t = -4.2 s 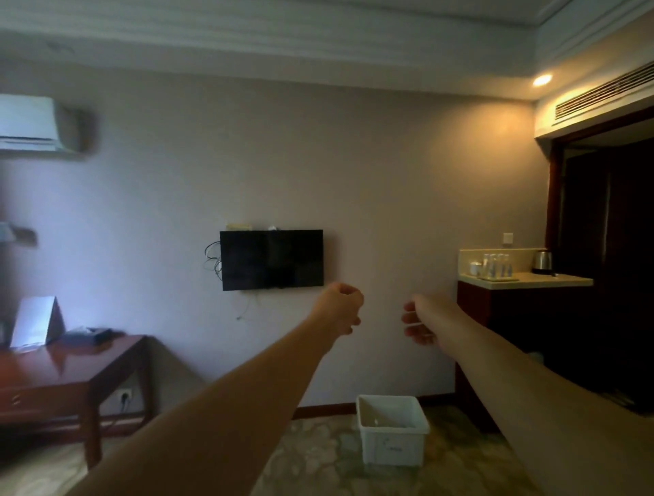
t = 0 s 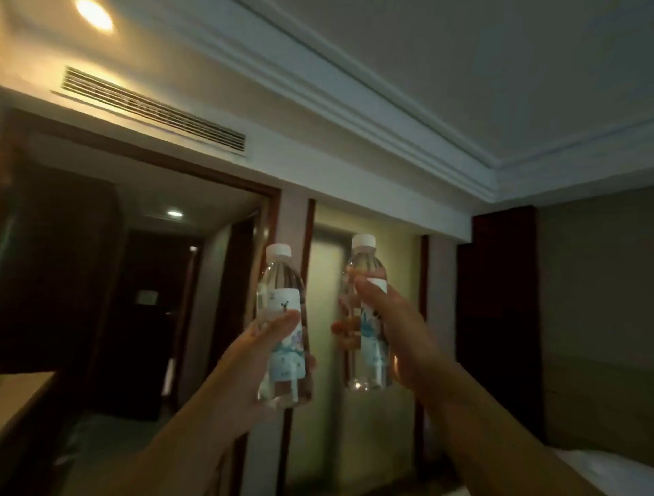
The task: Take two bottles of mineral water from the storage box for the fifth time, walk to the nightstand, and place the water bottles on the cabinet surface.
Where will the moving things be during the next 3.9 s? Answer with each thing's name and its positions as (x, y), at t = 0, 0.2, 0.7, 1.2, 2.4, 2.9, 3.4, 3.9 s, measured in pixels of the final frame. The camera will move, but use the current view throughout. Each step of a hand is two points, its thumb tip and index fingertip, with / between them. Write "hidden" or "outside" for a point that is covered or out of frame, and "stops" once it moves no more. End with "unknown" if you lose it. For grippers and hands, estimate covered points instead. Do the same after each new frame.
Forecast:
clear water bottle with white cap: (283, 329) (529, 337) hidden hidden outside outside outside outside
clear water bottle with white cap: (366, 315) (621, 330) hidden hidden outside outside outside outside
left hand: (294, 328)/(299, 329) (504, 322)/(485, 330) unknown
right hand: (357, 279)/(347, 279) (596, 262)/(543, 290) unknown

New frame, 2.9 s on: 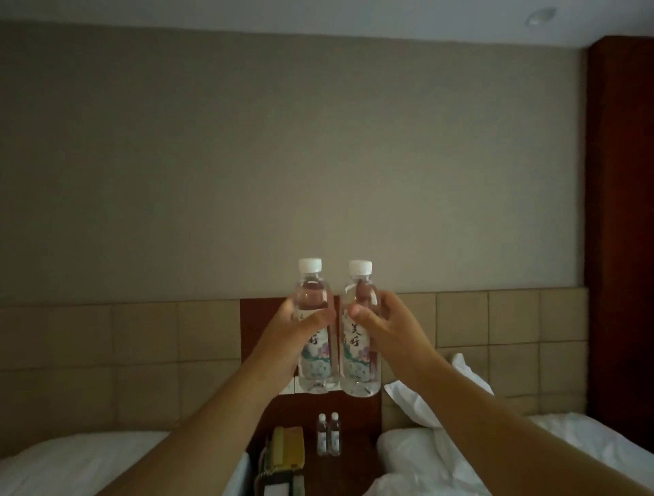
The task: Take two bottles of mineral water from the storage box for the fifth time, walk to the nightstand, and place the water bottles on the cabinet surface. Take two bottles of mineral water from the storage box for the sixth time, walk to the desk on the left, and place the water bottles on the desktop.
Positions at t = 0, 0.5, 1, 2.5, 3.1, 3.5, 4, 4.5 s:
clear water bottle with white cap: (315, 328) (339, 355) (316, 400) (323, 423) (319, 395) hidden hidden hidden
clear water bottle with white cap: (360, 330) (356, 350) (332, 397) (334, 426) (327, 393) hidden hidden hidden
left hand: (338, 314)/(327, 299) (345, 361)/(333, 349) (326, 414)/(317, 403) (325, 444)/(319, 435) (259, 388)/(256, 384) (130, 303)/(119, 301) unknown
right hand: (345, 307)/(351, 297) (347, 355)/(352, 346) (332, 412)/(331, 398) (334, 442)/(337, 425) (306, 362)/(304, 355) (179, 294)/(177, 298) unknown

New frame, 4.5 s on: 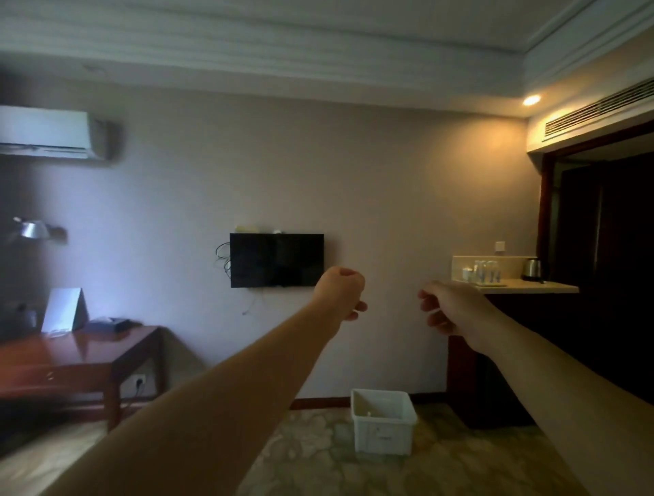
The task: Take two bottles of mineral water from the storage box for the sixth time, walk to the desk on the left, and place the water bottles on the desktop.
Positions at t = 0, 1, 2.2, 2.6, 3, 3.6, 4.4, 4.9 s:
clear water bottle with white cap: hidden hidden (364, 433) (364, 433) (362, 422) (340, 339) (266, 276) (217, 277)
clear water bottle with white cap: hidden hidden (373, 443) (373, 443) (373, 429) (349, 338) (275, 277) (229, 274)
left hand: (358, 280)/(362, 277) (346, 294)/(348, 293) (363, 388)/(365, 386) (371, 425)/(365, 428) (369, 415)/(362, 420) (341, 334)/(338, 336) (266, 263)/(265, 267) (216, 266)/(214, 267)
right hand: (425, 286)/(419, 297) (376, 298)/(373, 301) (381, 384)/(381, 387) (370, 418)/(375, 427) (370, 415)/(370, 420) (351, 331)/(349, 335) (279, 270)/(270, 275) (232, 269)/(227, 271)

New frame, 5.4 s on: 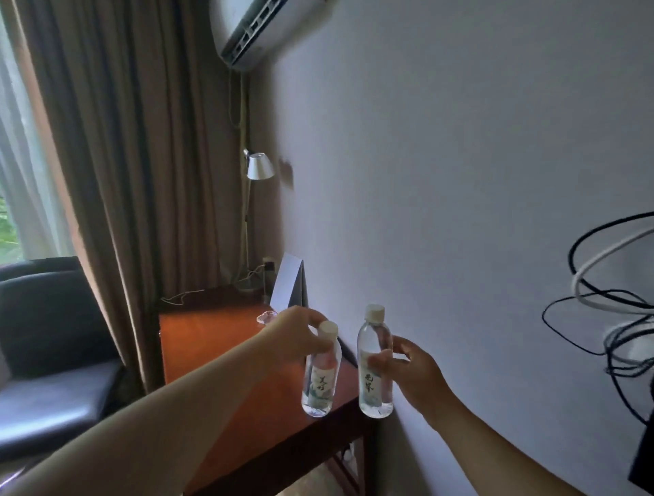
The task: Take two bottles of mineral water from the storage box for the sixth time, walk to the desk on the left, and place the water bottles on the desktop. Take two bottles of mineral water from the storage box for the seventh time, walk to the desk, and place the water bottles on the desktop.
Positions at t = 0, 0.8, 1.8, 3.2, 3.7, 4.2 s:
clear water bottle with white cap: (322, 371) (319, 338) (317, 343) (291, 326) hidden hidden
clear water bottle with white cap: (375, 364) (335, 344) (326, 349) (302, 328) hidden hidden
left hand: (333, 344)/(331, 337) (323, 328)/(329, 324) (324, 337)/(331, 335) (355, 290)/(356, 294) outside unknown
right hand: (370, 360)/(374, 342) (331, 346)/(340, 338) (330, 365)/(343, 353) (379, 358)/(380, 361) unknown

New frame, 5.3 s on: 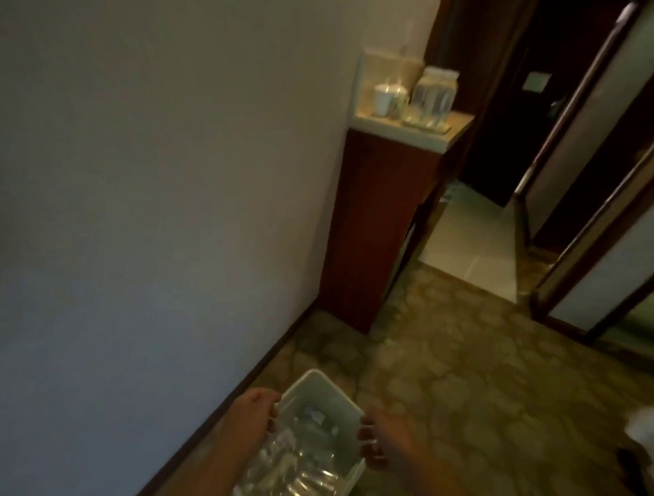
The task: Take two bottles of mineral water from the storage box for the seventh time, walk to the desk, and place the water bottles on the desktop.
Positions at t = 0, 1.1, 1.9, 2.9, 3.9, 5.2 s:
clear water bottle with white cap: hidden (276, 435) (271, 390) hidden hidden hidden
clear water bottle with white cap: hidden (310, 446) (311, 380) hidden hidden hidden
left hand: (271, 400)/(279, 409) (270, 437)/(271, 447) (251, 383)/(254, 377) unknown
right hand: (366, 415)/(363, 428) (306, 458)/(331, 444) (312, 397)/(314, 406) unknown

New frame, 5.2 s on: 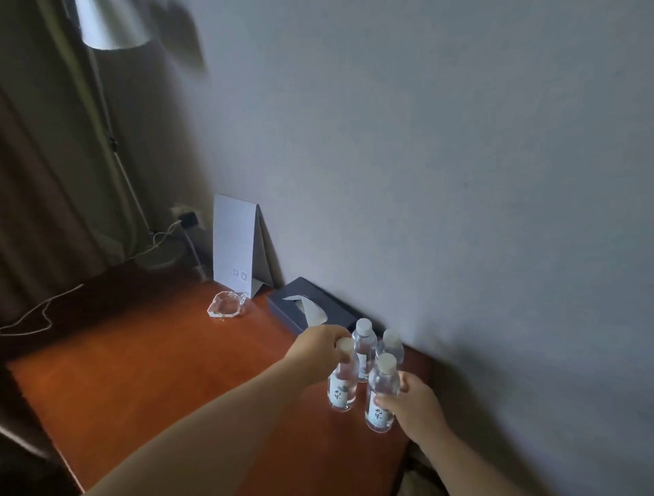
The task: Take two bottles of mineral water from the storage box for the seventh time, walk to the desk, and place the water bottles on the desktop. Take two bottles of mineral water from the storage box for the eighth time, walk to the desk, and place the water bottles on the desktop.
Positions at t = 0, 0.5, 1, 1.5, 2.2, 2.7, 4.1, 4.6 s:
clear water bottle with white cap: (343, 376) (335, 364) (332, 372) hidden hidden hidden hidden hidden
clear water bottle with white cap: (382, 394) (358, 375) (359, 382) hidden hidden hidden hidden hidden
left hand: (339, 352)/(351, 346) (343, 350)/(357, 334) (407, 328)/(391, 304) unknown
right hand: (375, 404)/(384, 391) (361, 398)/(383, 378) (447, 423)/(467, 409) unknown

